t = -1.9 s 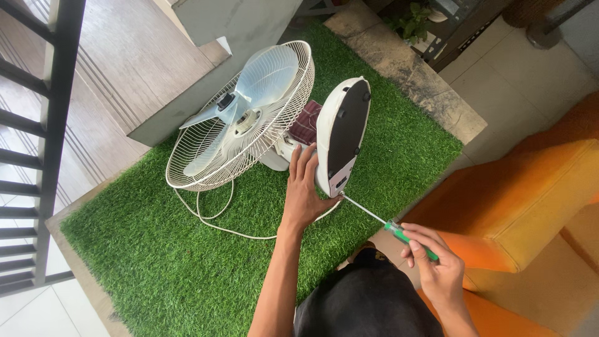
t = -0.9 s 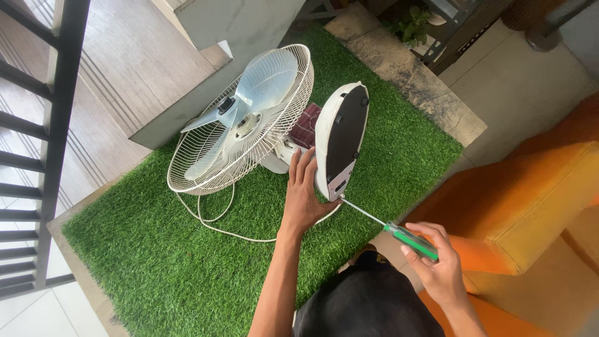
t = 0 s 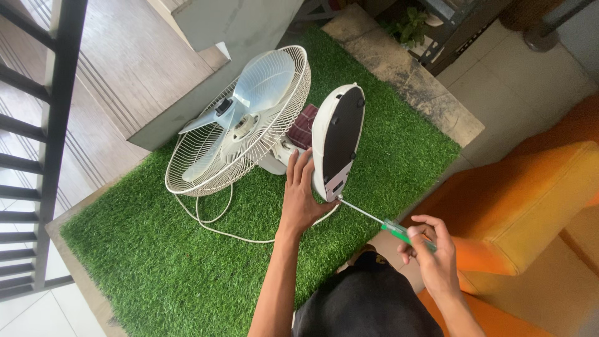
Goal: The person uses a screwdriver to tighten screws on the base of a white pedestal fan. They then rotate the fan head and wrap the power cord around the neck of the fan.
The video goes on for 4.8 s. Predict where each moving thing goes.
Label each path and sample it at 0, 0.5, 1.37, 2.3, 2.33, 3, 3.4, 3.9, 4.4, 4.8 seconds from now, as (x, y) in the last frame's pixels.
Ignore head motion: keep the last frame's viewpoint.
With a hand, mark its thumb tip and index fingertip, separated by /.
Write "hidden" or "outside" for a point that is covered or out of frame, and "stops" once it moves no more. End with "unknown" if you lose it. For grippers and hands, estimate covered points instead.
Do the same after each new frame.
green-handled screwdriver: (388, 226) (389, 225) (386, 226) (383, 229) (383, 229) (386, 225) (384, 226) (396, 231) (441, 140) (397, 131)
left hand: (339, 203)/(316, 155) (338, 204)/(317, 156) (339, 204)/(317, 155) (338, 203)/(318, 155) (338, 203)/(317, 155) (338, 203)/(317, 154) (338, 202)/(317, 154) (343, 207)/(316, 157) (344, 192)/(312, 172) (341, 198)/(308, 185)
right hand: (412, 231)/(412, 220) (409, 236)/(410, 221) (402, 242)/(408, 223) (398, 238)/(403, 224) (397, 240)/(403, 224) (403, 237)/(399, 231) (402, 237)/(395, 230) (418, 240)/(410, 231) (442, 138)/(438, 133) (394, 128)/(394, 125)

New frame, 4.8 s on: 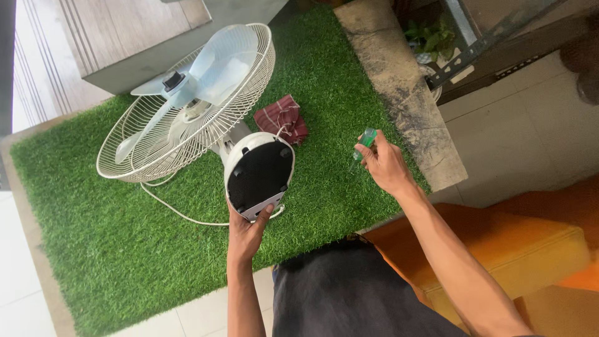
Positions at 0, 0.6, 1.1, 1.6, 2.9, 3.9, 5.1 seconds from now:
green-handled screwdriver: (362, 150) (361, 149) (359, 150) (375, 156) (395, 165) (392, 168) (326, 249)
left hand: (272, 205)/(246, 182) (273, 207)/(264, 198) (275, 207)/(264, 197) (275, 208)/(265, 197) (276, 206)/(264, 195) (278, 203)/(262, 189) (276, 204)/(252, 166)
right hand: (358, 146)/(363, 141) (358, 146)/(363, 144) (356, 148)/(359, 147) (374, 154)/(376, 152) (405, 158)/(406, 153) (396, 166)/(399, 160) (343, 264)/(342, 250)

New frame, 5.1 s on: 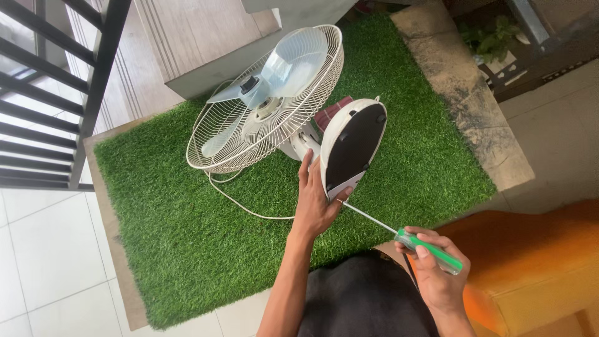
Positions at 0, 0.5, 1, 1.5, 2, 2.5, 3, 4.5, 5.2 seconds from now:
green-handled screwdriver: (402, 236) (391, 235) (381, 245) (384, 242) (381, 247) (390, 243) stops
right hand: (422, 250)/(419, 237) (409, 250)/(408, 238) (384, 264)/(391, 250) (408, 254)/(392, 254) (391, 273)/(399, 259) (408, 260)/(410, 263) (388, 268)/(396, 257) (400, 267)/(407, 262) (398, 264)/(404, 258)

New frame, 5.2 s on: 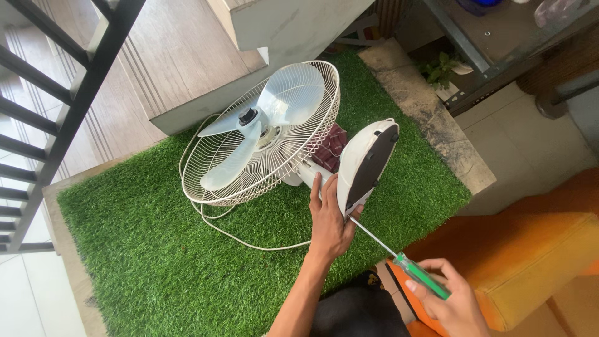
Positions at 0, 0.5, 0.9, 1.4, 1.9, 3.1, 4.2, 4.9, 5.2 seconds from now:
green-handled screwdriver: (400, 259) (395, 263) (393, 265) (396, 263) (396, 262) (399, 262) (397, 262) (394, 267) (393, 273)
right hand: (415, 279)/(416, 272) (408, 283)/(407, 272) (410, 281)/(401, 277) (407, 283)/(409, 265) (406, 279)/(410, 254) (413, 278)/(415, 260) (409, 272)/(412, 256) (402, 291)/(404, 266) (403, 294)/(394, 282)

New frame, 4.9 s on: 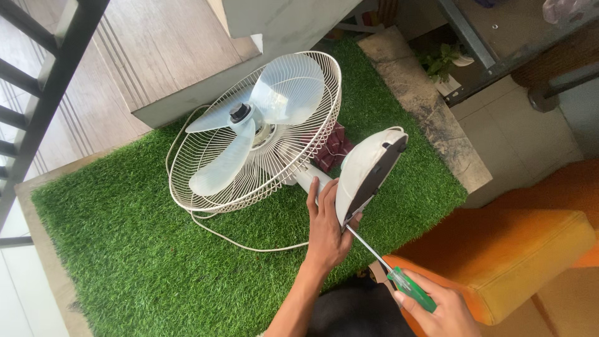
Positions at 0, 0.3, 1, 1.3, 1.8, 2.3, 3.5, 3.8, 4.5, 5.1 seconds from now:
white electric fan: (284, 150) (283, 150) (279, 154) (281, 158) (284, 160) (283, 164) (297, 172) (296, 170) (291, 165) (275, 165)
green-handled screwdriver: (392, 271) (390, 277) (389, 282) (387, 285) (387, 283) (405, 275) (396, 159) (412, 152) (403, 161) (403, 161)
maroon plaid cloth: (332, 148) (332, 148) (332, 148) (332, 148) (332, 148) (332, 148) (332, 148) (332, 148) (334, 148) (368, 159)
left hand: (358, 215)/(340, 183) (362, 214)/(338, 185) (358, 212)/(335, 186) (358, 214)/(336, 189) (359, 217)/(335, 193) (359, 228)/(329, 199) (346, 232)/(311, 217) (339, 243)/(304, 221) (349, 236)/(314, 214) (347, 233)/(313, 206)
right hand: (401, 297)/(403, 271) (401, 300)/(391, 286) (387, 295)/(380, 284) (390, 298)/(379, 285) (387, 292)/(372, 281) (412, 284)/(391, 274) (385, 186)/(392, 171) (402, 178)/(406, 167) (330, 159)/(334, 153) (390, 194)/(383, 183)

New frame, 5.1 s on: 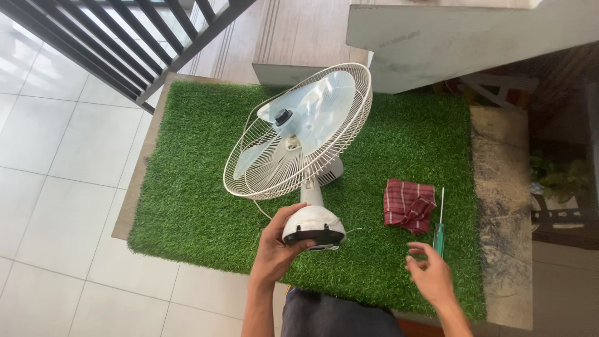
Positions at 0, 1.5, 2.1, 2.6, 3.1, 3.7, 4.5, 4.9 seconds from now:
white electric fan: (298, 154) (316, 172) (319, 107) (345, 91) (346, 99) (352, 102) (348, 92) (348, 93)
left hand: (316, 246)/(306, 206) (237, 175)/(233, 161) (223, 130)/(210, 106) (232, 105)/(236, 93) (232, 112)/(253, 103) (233, 101)/(257, 100) (230, 91)/(256, 91) (233, 92)/(253, 88)
right hand: (407, 259)/(409, 246) (397, 192)/(413, 153) (447, 131)/(438, 127) (471, 119)/(465, 114) (456, 131)/(457, 119) (466, 144)/(458, 132) (466, 121)/(455, 112) (462, 126)/(461, 115)

